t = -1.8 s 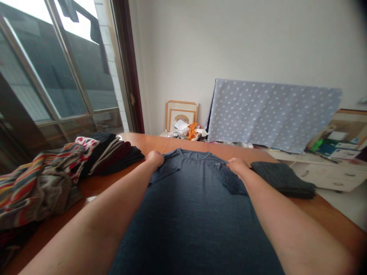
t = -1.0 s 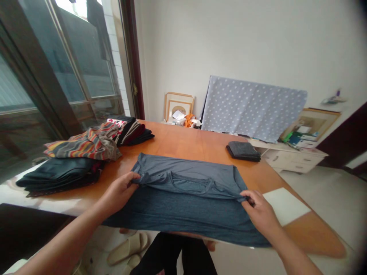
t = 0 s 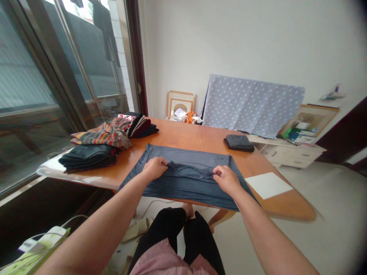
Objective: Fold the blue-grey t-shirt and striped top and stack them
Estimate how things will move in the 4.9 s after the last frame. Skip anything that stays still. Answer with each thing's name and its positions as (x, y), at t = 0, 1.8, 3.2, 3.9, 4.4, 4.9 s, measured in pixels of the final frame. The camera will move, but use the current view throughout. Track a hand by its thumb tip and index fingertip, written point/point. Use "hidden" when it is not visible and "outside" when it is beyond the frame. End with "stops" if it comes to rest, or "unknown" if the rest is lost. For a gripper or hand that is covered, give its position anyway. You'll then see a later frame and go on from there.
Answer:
blue-grey t-shirt: (189, 176) (188, 179) (190, 170) stops
left hand: (166, 169)/(166, 167) (154, 148)/(156, 146) (158, 140)/(158, 138) (182, 146)/(180, 145) (188, 147)/(186, 147) (189, 150)/(187, 144)
right hand: (216, 176)/(215, 175) (226, 154)/(229, 158) (226, 146)/(226, 147) (203, 148)/(203, 146) (196, 147)/(196, 147) (194, 150)/(197, 145)

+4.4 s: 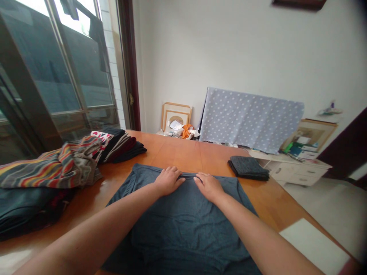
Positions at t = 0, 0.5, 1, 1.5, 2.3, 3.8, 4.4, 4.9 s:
left hand: (185, 180)/(182, 177) (186, 184)/(183, 172) (180, 181)/(175, 170) (170, 178)/(165, 168) (127, 182)/(127, 176) (137, 267)/(152, 257) (141, 255)/(147, 249) (132, 266)/(136, 262)
right hand: (196, 179)/(195, 176) (193, 183)/(197, 173) (201, 180)/(208, 174) (215, 181)/(224, 176) (233, 199)/(236, 190) (242, 274)/(229, 263) (235, 266)/(225, 260) outside/(229, 273)

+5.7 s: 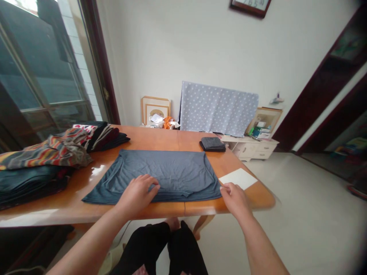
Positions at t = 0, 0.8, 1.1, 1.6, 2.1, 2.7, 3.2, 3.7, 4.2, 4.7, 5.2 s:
blue-grey t-shirt: (161, 174) (154, 177) (155, 177) (162, 176) (167, 178) (166, 176) (167, 176) (167, 165) (167, 165) (166, 164) (167, 162)
left hand: (159, 187)/(158, 188) (218, 194)/(215, 183) (206, 189)/(210, 183) (133, 192)/(136, 186) (95, 208)/(111, 191) (110, 194)/(116, 191) (110, 186)/(114, 186) (126, 150)/(125, 153) (127, 155)/(128, 152) (122, 153)/(119, 150) (122, 164)/(126, 164)
right hand: (223, 189)/(223, 188) (219, 179)/(218, 182) (225, 179)/(223, 183) (225, 194)/(220, 188) (219, 199)/(212, 189) (215, 191)/(208, 187) (212, 185)/(207, 184) (202, 156)/(202, 158) (199, 157)/(197, 156) (207, 154)/(206, 154) (207, 166)/(202, 163)

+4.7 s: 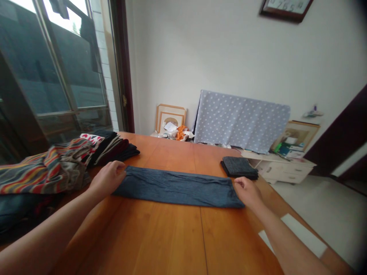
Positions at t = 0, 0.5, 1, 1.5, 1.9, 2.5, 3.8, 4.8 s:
blue-grey t-shirt: (179, 188) (180, 187) (171, 244) (174, 237) (173, 240) (166, 239) (165, 238) (157, 233)
left hand: (127, 174)/(125, 168) (123, 193)/(129, 191) unknown
right hand: (237, 185)/(235, 184) (239, 206)/(230, 199) outside (259, 234)/(247, 218) (255, 229)/(248, 225) (252, 219)/(249, 216) (261, 223)/(258, 223) (271, 227)/(266, 222)

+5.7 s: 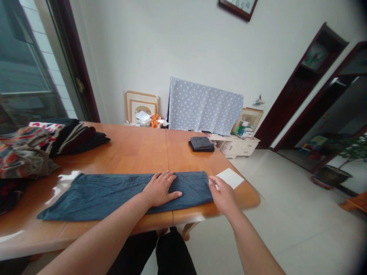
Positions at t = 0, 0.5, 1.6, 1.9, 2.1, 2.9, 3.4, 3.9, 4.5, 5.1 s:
blue-grey t-shirt: (132, 194) (132, 192) (152, 196) (149, 197) (148, 197) (145, 197) (146, 196) (143, 198) (146, 195) (146, 195)
left hand: (181, 194)/(177, 178) (181, 194)/(177, 178) (105, 183)/(112, 176) (104, 186)/(110, 179) (103, 185)/(105, 182) (98, 180)/(102, 179) (95, 176)/(92, 170) (71, 178)/(69, 184) (98, 182)/(98, 176) (120, 190)/(119, 174)
right hand: (211, 183)/(208, 178) (193, 179)/(198, 171) (189, 193)/(187, 185) (187, 191)/(189, 179) (187, 190)/(189, 179) (187, 191)/(189, 178) (187, 190)/(188, 180) (192, 194)/(188, 187) (188, 192)/(187, 184) (184, 186)/(188, 175)

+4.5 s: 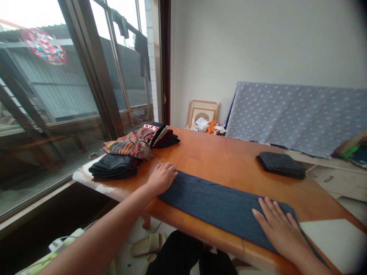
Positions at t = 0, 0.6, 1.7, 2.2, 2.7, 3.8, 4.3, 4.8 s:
blue-grey t-shirt: (217, 203) (217, 203) (217, 203) (217, 203) (217, 203) (207, 199) (205, 201) (190, 198)
left hand: (176, 174)/(175, 168) (191, 186)/(189, 171) (207, 202)/(206, 184) (218, 209)/(217, 191) (221, 212)/(220, 192) (221, 212)/(219, 192) (220, 210)/(218, 188) (196, 177)/(198, 169)
right hand: (260, 220)/(256, 207) (255, 210)/(260, 198) unknown

